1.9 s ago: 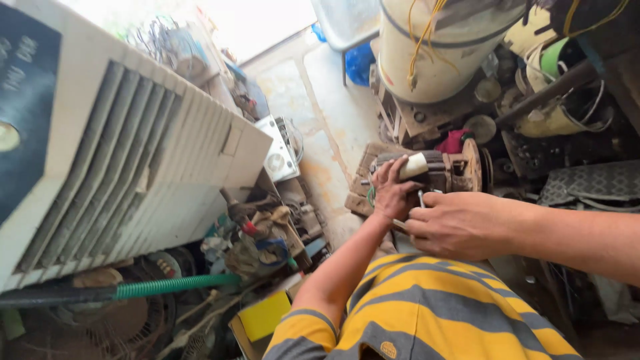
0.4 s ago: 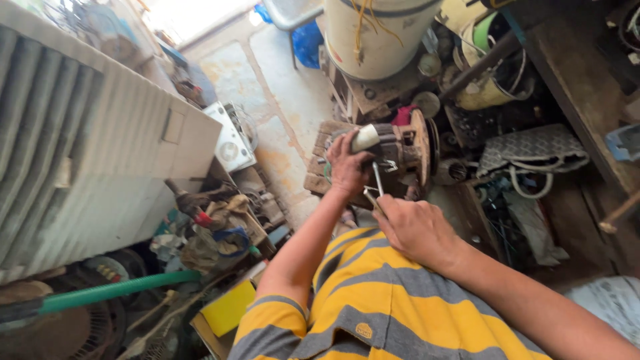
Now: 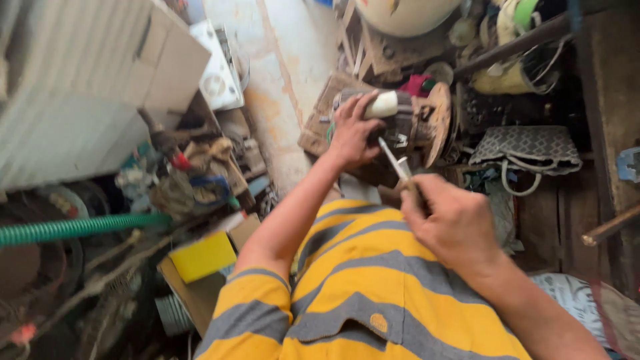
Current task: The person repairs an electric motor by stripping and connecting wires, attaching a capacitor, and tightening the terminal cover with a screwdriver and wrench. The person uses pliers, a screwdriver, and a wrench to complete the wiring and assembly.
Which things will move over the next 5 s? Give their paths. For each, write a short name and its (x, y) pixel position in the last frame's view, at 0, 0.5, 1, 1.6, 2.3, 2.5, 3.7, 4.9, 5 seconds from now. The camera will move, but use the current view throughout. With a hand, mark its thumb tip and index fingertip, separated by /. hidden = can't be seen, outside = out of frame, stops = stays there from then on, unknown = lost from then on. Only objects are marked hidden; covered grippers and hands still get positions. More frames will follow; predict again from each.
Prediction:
metal T-handle socket wrench: (397, 166) (485, 166) (441, 172) (427, 172) (416, 167) (420, 168) (415, 159) (410, 152) (407, 149)
left hand: (377, 148)/(382, 128) (381, 145)/(387, 123) (397, 150)/(396, 134) (397, 146)/(391, 132) (397, 146)/(389, 134) (393, 143)/(389, 130) stops
right hand: (407, 194)/(414, 185) (528, 201)/(530, 198) (473, 200)/(480, 195) (454, 201)/(443, 194) (466, 208)/(429, 188) (456, 198)/(440, 175) (448, 191)/(437, 173) (462, 179)/(434, 167) (456, 175)/(441, 159)

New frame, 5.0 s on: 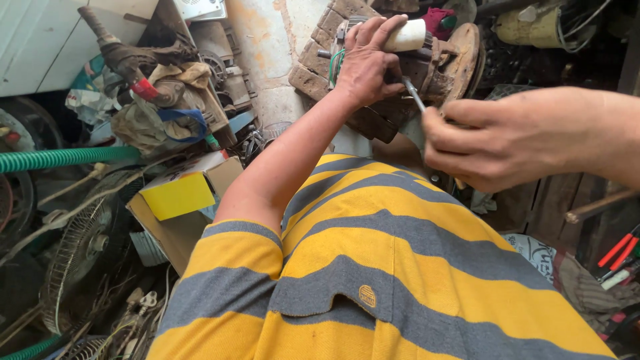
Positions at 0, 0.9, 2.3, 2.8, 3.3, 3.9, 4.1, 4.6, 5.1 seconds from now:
metal T-handle socket wrench: (420, 104) (432, 118) (436, 135) (454, 129) (480, 142) (452, 147) (449, 143) (453, 143) (429, 141)
left hand: (397, 90)/(393, 76) (397, 94)/(391, 81) (394, 94)/(391, 76) (394, 91)/(395, 70) (383, 89)/(401, 85) (382, 95)/(398, 81) (388, 101)/(402, 71) (401, 106)/(405, 65) (392, 99)/(403, 59)
right hand: (470, 143)/(458, 122) (432, 143)/(447, 108) (473, 141)/(469, 131) (468, 161)/(477, 152) (518, 181)/(519, 174) (477, 173)/(477, 171) (475, 170)/(470, 167) (476, 174)/(467, 163) (439, 181)/(440, 161)

